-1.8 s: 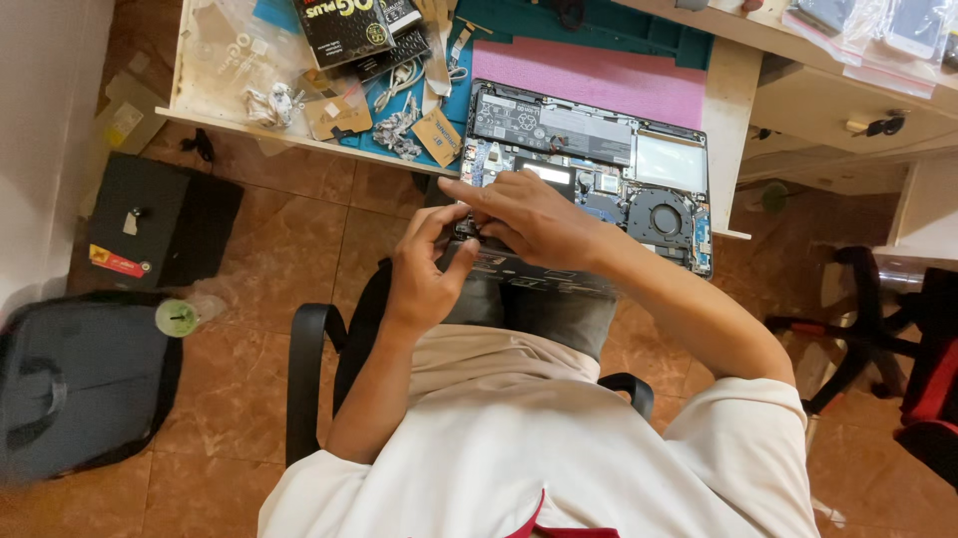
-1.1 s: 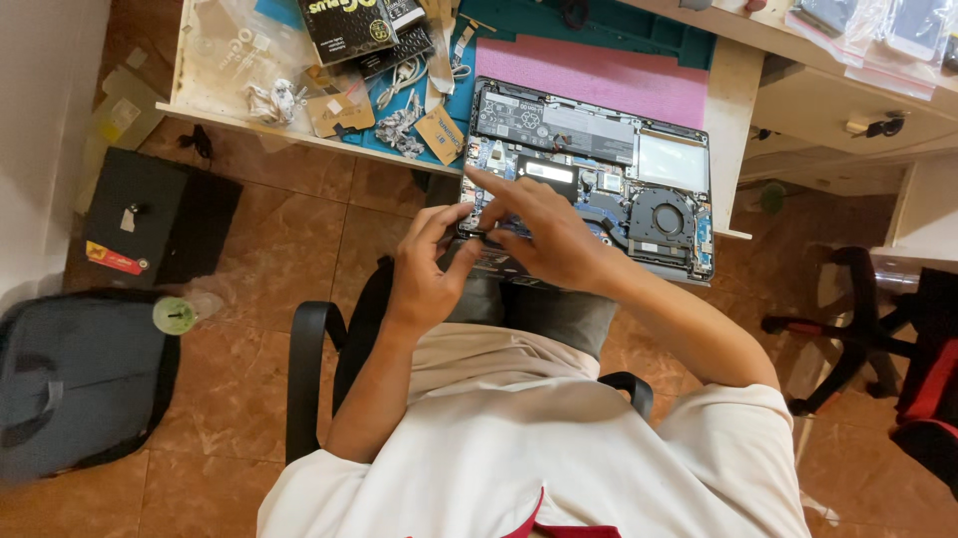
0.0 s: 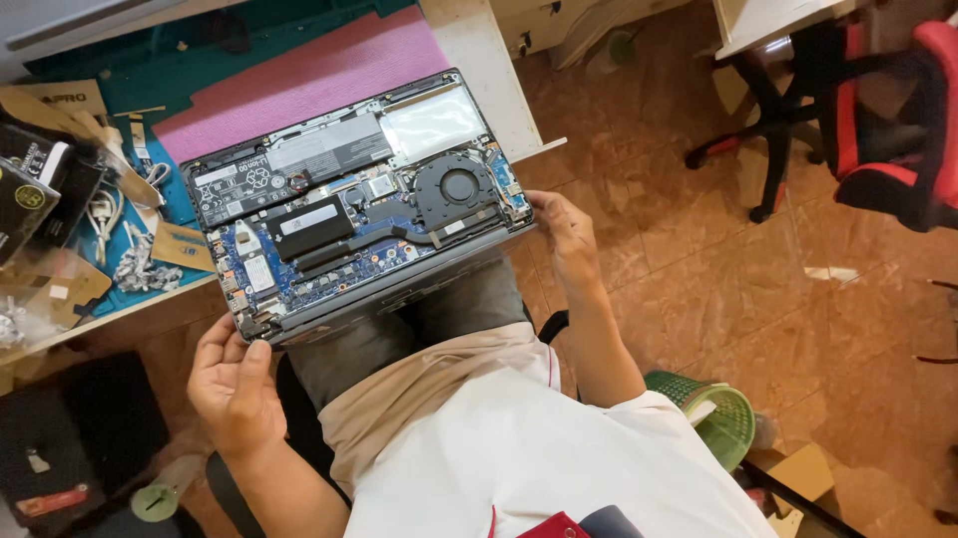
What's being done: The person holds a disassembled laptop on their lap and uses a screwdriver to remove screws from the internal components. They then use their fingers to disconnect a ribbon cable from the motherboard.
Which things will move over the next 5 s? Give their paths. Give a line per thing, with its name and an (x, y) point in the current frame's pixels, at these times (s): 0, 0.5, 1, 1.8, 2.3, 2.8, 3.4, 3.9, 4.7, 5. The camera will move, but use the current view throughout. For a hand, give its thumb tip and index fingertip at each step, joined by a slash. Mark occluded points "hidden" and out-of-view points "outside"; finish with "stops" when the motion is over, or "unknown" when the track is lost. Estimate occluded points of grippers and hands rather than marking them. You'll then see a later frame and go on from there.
thin black antenna cable: (445, 154) (445, 154) (445, 154) hidden hidden hidden hidden hidden hidden (411, 153)
right hand: (551, 200)/(521, 193) (529, 203)/(512, 194) (537, 170)/(531, 156) (409, 158)/(403, 161) (410, 157)/(406, 161) (415, 148)/(409, 150) (399, 166)/(399, 170) (400, 164)/(405, 171) (411, 157)/(407, 163) (402, 146)/(396, 150)

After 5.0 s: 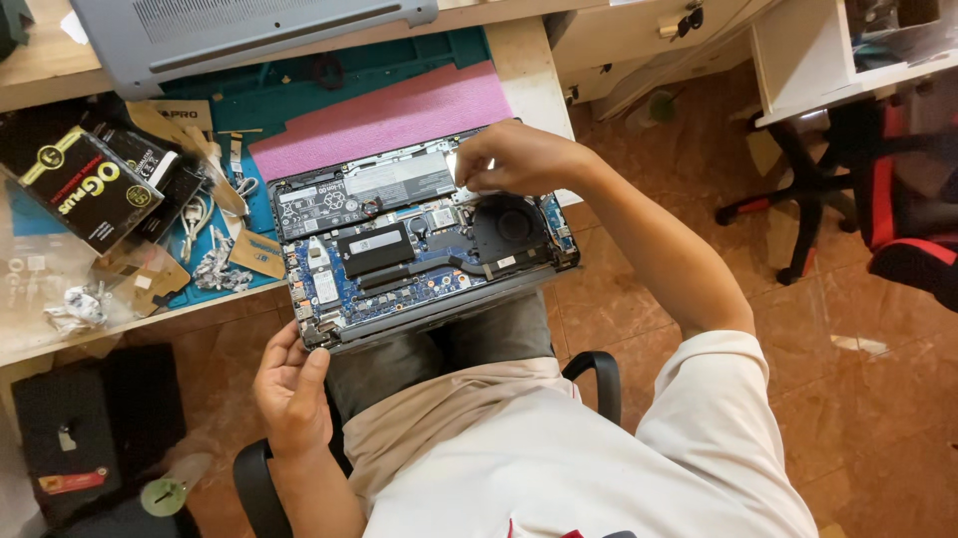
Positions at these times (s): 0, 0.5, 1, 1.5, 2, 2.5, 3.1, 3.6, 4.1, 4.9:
thin black antenna cable: (473, 191) (497, 187) (483, 196) (493, 192) (503, 189) (520, 183) (516, 186) (503, 181) (531, 182) (546, 195)
right hand: (469, 186)/(463, 188) (492, 172)/(490, 172) (492, 192)/(479, 197) (502, 184)/(499, 187) (508, 171)/(510, 173) (544, 160)/(544, 162) (517, 194)/(506, 178) (489, 204)/(495, 194) (532, 168)/(533, 163) (552, 205)/(550, 202)

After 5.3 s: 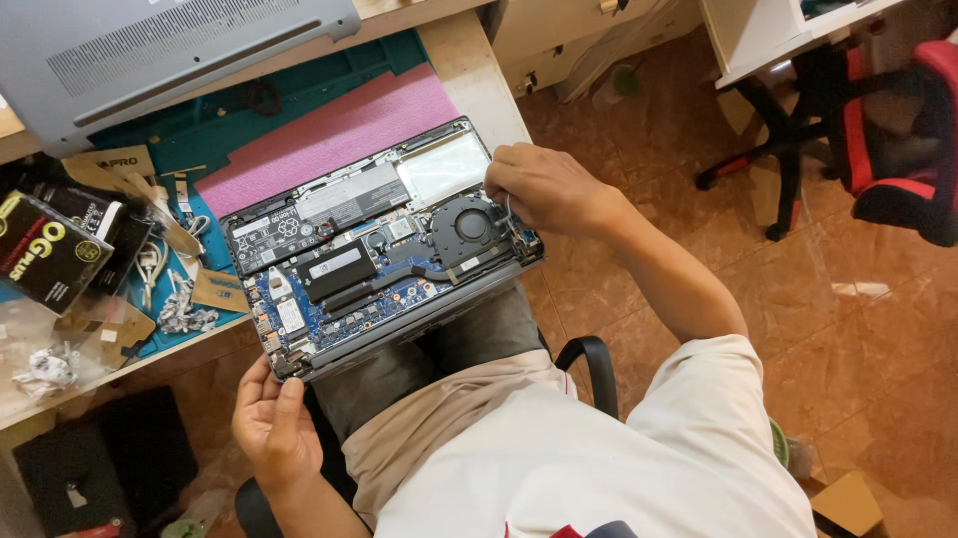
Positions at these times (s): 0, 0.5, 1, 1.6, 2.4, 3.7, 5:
thin black antenna cable: (503, 199) (501, 192) (493, 187) (488, 188) (488, 186) (479, 182) (493, 186)
right hand: (508, 191)/(498, 193) (509, 199)/(503, 199) (503, 200)/(499, 200) (504, 206)/(494, 199) (507, 204)/(488, 190) (486, 207)/(478, 178) (514, 205)/(507, 205)

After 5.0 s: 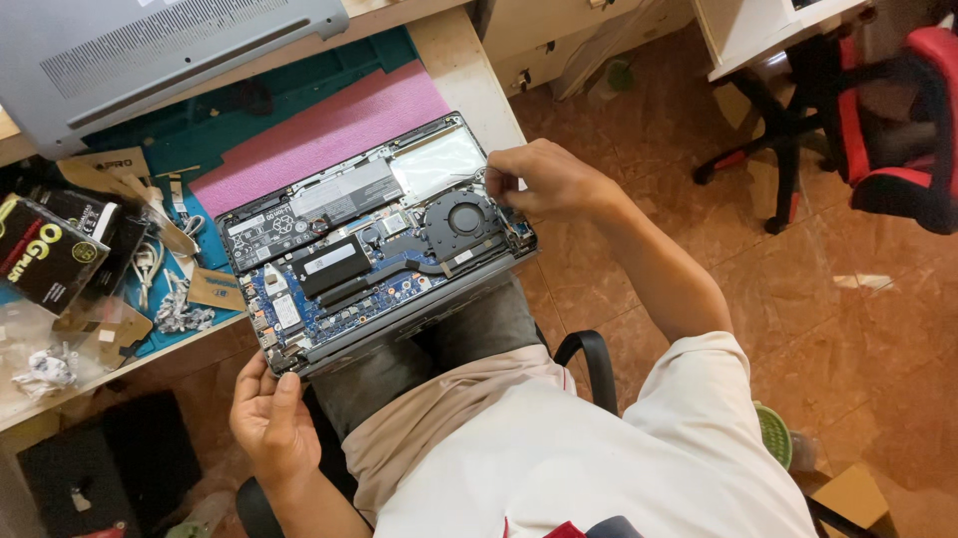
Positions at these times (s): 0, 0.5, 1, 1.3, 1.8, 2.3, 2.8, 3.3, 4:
right hand: (505, 198)/(498, 198) (492, 208)/(486, 192) (496, 201)/(489, 187) (499, 199)/(484, 206) (501, 202)/(495, 198) (500, 194)/(475, 192) (483, 210)/(486, 203) (511, 202)/(500, 205) (505, 204)/(480, 186)

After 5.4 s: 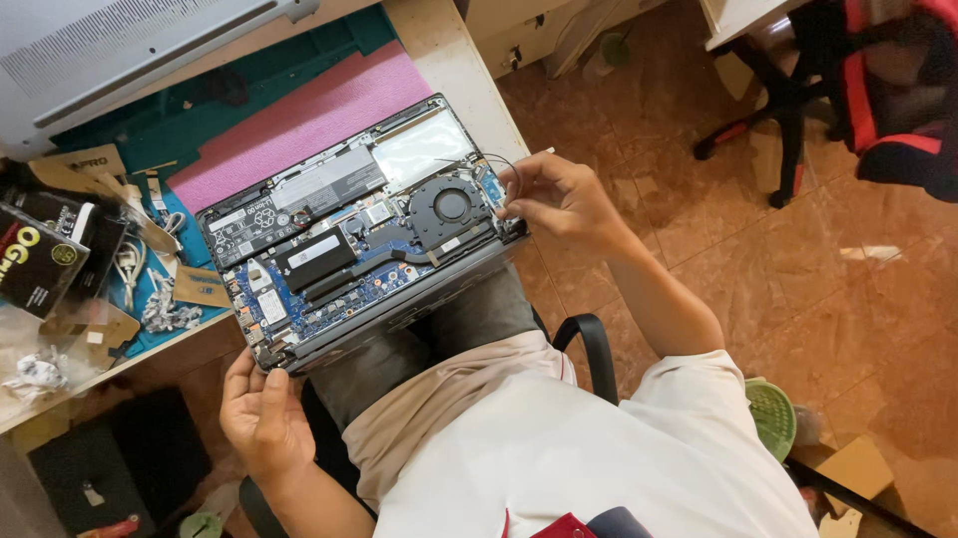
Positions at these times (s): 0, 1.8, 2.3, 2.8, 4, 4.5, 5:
opened laptop with exposed motherboard: (361, 233) (361, 235) (350, 225) (348, 241) (295, 258) (296, 261) (290, 265)
thin black antenna cable: (489, 157) (474, 135) stops
thin metal hand tool: hidden hidden hidden hidden (206, 386) (193, 388) (186, 394)
right hand: (505, 210)/(502, 181) outside unknown

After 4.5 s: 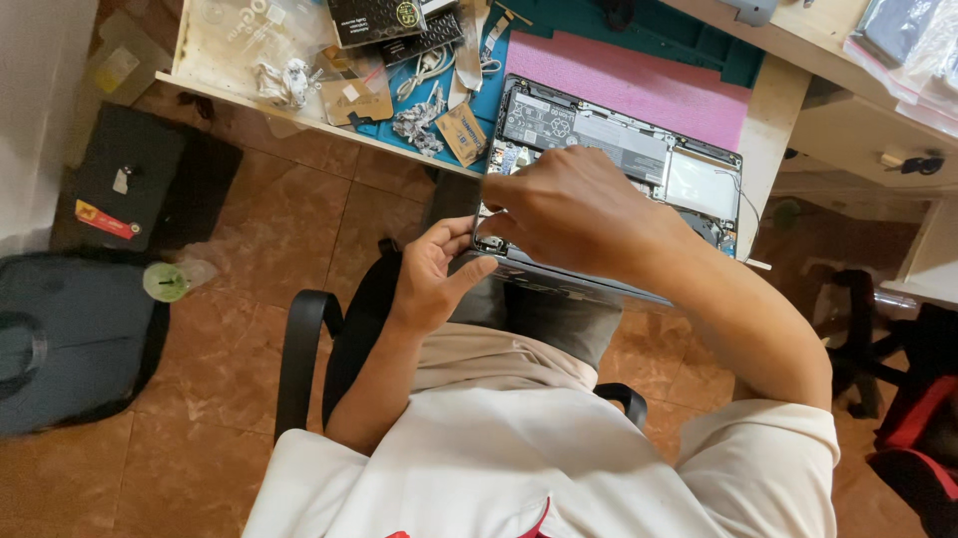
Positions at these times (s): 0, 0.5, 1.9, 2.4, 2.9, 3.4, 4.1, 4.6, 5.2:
thin metal hand tool: (488, 217) (485, 218) (483, 209) (491, 218) (491, 223) (593, 171) hidden hidden hidden
right hand: (496, 220)/(502, 218) (499, 216)/(469, 191) (493, 227)/(479, 193) (494, 220)/(490, 198) (502, 219)/(500, 213) (615, 170)/(622, 169) outside outside outside

